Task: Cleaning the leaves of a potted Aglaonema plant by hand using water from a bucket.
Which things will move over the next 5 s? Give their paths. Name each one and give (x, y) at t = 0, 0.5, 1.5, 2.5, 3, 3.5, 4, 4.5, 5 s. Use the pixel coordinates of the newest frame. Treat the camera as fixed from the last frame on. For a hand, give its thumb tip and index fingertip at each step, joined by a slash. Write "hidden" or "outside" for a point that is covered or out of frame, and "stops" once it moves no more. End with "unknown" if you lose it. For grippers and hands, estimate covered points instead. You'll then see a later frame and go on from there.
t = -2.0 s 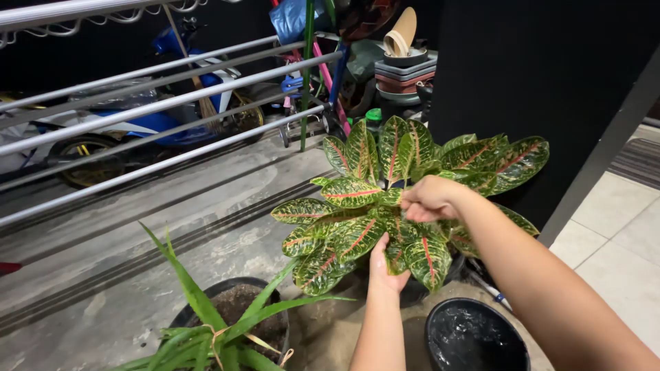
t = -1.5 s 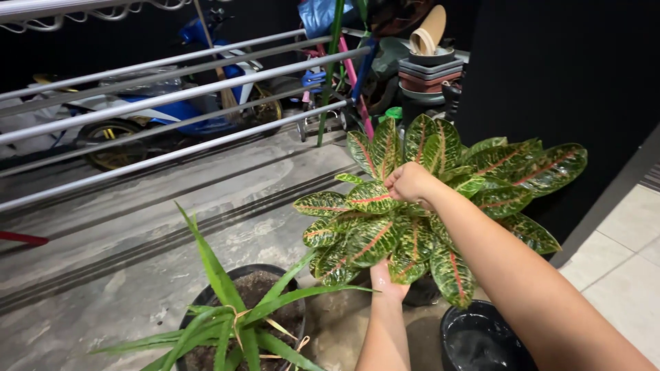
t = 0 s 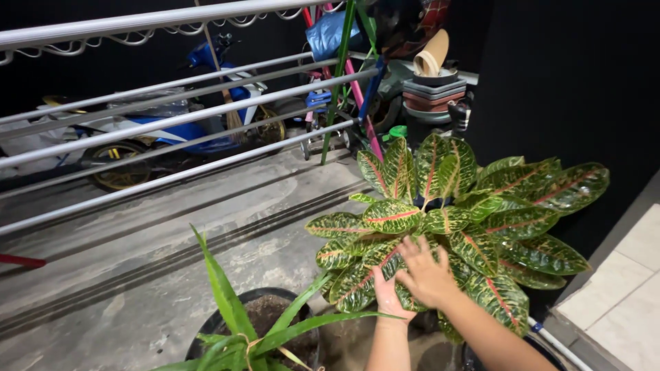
left hand: (373, 263)/(407, 248) (372, 260)/(408, 246) (372, 267)/(407, 252) (414, 285)/(438, 277) (437, 277)/(449, 274) (437, 268)/(463, 261) (438, 267)/(458, 261) (450, 254)/(465, 245) (447, 261)/(464, 257)
right hand: (398, 273)/(402, 244) (403, 332)/(401, 283) (394, 286)/(400, 256) (463, 298)/(472, 276) (446, 271)/(457, 246) (443, 305)/(446, 275) (461, 265)/(466, 245) (452, 261)/(456, 246) (454, 261)/(453, 256)

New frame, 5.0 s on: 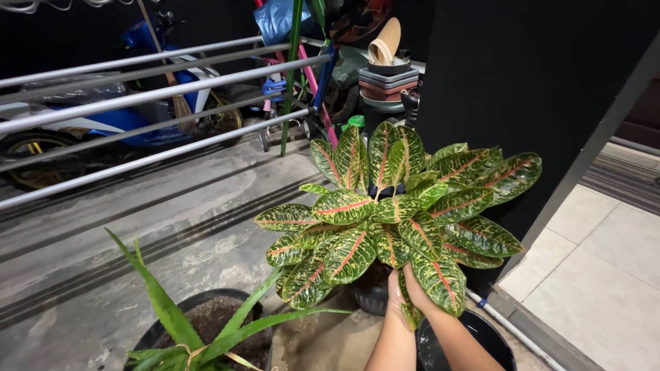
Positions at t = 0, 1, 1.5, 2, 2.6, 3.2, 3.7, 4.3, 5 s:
large red-veined Aglaonema leaf: (441, 279) (441, 279) (441, 279) (441, 279) (441, 279) (441, 279) (444, 301) (450, 299) (449, 294)
left hand: (400, 258)/(416, 252) (373, 281)/(405, 268) (380, 274)/(405, 259) (382, 268)/(411, 276) (401, 304)/(399, 305) (400, 289)/(407, 289) (405, 281)/(409, 279) (440, 302)/(429, 306) (418, 276)/(420, 287)
right hand: (404, 260)/(404, 253) (393, 292)/(402, 265) (387, 303)/(395, 271) (415, 326)/(415, 307) (418, 336)/(410, 336) (426, 314)/(423, 320) (454, 313)/(451, 306) (453, 303)/(447, 304) (451, 308)/(447, 313)

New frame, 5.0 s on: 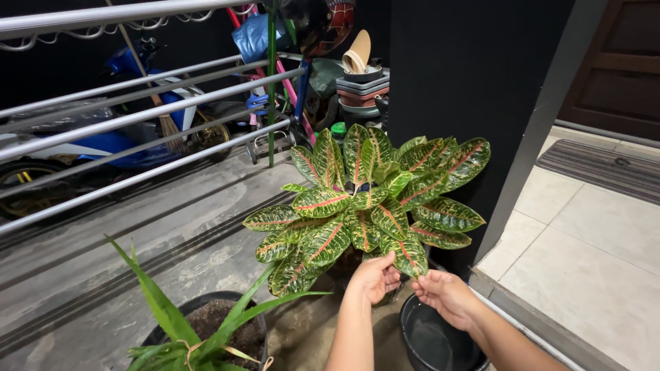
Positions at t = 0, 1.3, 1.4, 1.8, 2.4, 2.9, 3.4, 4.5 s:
large red-veined Aglaonema leaf: (406, 254) (409, 261) (410, 260) (405, 255) (406, 261) (401, 267) (403, 274) (402, 268)
left hand: (392, 252)/(395, 261) (411, 265)/(413, 266) (402, 262)/(402, 264) (374, 246)/(396, 255) (392, 255)/(401, 263) (386, 251)/(395, 251) (395, 262)/(397, 262) (385, 256)/(397, 258)
right hand: (421, 276)/(418, 280) (419, 260)/(414, 263) (421, 259)/(413, 262) (432, 247)/(417, 254) (426, 252)/(415, 262) (419, 262)/(412, 270) (416, 262)/(411, 266) (428, 256)/(411, 260)

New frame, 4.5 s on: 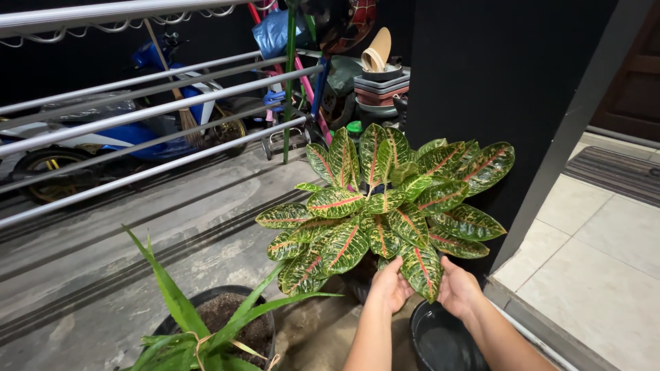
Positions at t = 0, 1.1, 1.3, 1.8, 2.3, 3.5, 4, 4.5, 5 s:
large red-veined Aglaonema leaf: (421, 267) (414, 263) (414, 261) (413, 261) (411, 260) (408, 255) (403, 254) (402, 253) (418, 254)
left hand: (400, 256)/(412, 258) (404, 260)/(415, 259) (392, 254)/(411, 259) (393, 258)/(405, 265) (400, 264)/(410, 268) (392, 259)/(408, 266) (387, 255)/(398, 261) (389, 256)/(396, 263) (398, 270)/(408, 278)
right hand: (444, 257)/(427, 260) (429, 261)/(418, 263) (440, 256)/(422, 261) (434, 260)/(420, 262) (431, 263)/(418, 266) (428, 261)/(411, 270) (405, 283)/(400, 278) (418, 274)/(416, 276) (434, 257)/(428, 259)

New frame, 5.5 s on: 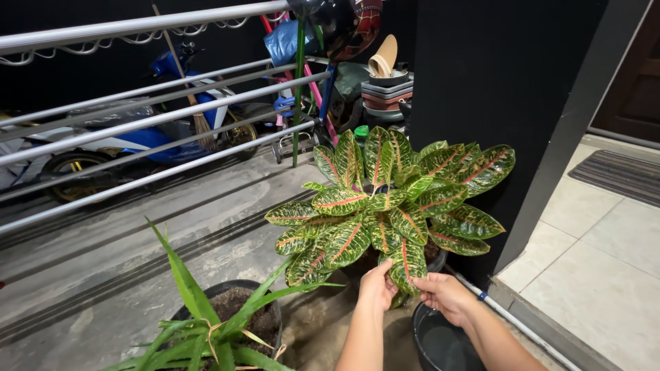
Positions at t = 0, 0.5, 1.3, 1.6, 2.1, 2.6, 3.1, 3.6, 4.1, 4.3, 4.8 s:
large red-veined Aglaonema leaf: (407, 265) (419, 257) (426, 256) (423, 258) (416, 264) (417, 258) (416, 265) stops
left hand: (388, 259)/(393, 261) (404, 250)/(407, 246) (404, 231)/(404, 236) (401, 230)/(401, 222) (403, 231)/(401, 227) (387, 221)/(398, 235) (405, 232)/(399, 225) (404, 231)/(403, 226) (396, 227)/(401, 225) (390, 228)/(398, 225) (395, 216)/(396, 210)
right hand: (416, 278)/(416, 283) (430, 250)/(426, 259) (430, 239)/(423, 239) (428, 241)/(421, 240) (417, 254)/(412, 255) (420, 250)/(414, 251) (415, 255)/(411, 256) (417, 250)/(411, 253) (422, 250)/(417, 253) stops

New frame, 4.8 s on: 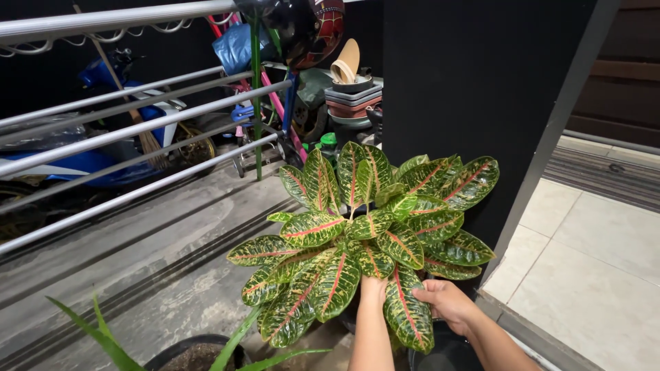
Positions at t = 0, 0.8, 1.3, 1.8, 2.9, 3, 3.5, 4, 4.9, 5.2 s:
left hand: (381, 248)/(381, 239) (375, 258)/(370, 252) (386, 277)/(385, 278) (379, 277)/(387, 274) (394, 284)/(394, 284) (392, 281)/(394, 281) (402, 288)/(400, 282) (393, 278)/(392, 271) (402, 288)/(396, 275) (400, 286)/(398, 280)
right hand: (414, 289)/(411, 295) (415, 285)/(411, 289) (420, 285)/(416, 290) (422, 295)/(419, 301) (406, 286)/(399, 289) (407, 284)/(401, 287) (412, 275)/(403, 276) (408, 276)/(408, 279) (406, 267)/(397, 269) (409, 268)/(405, 268)

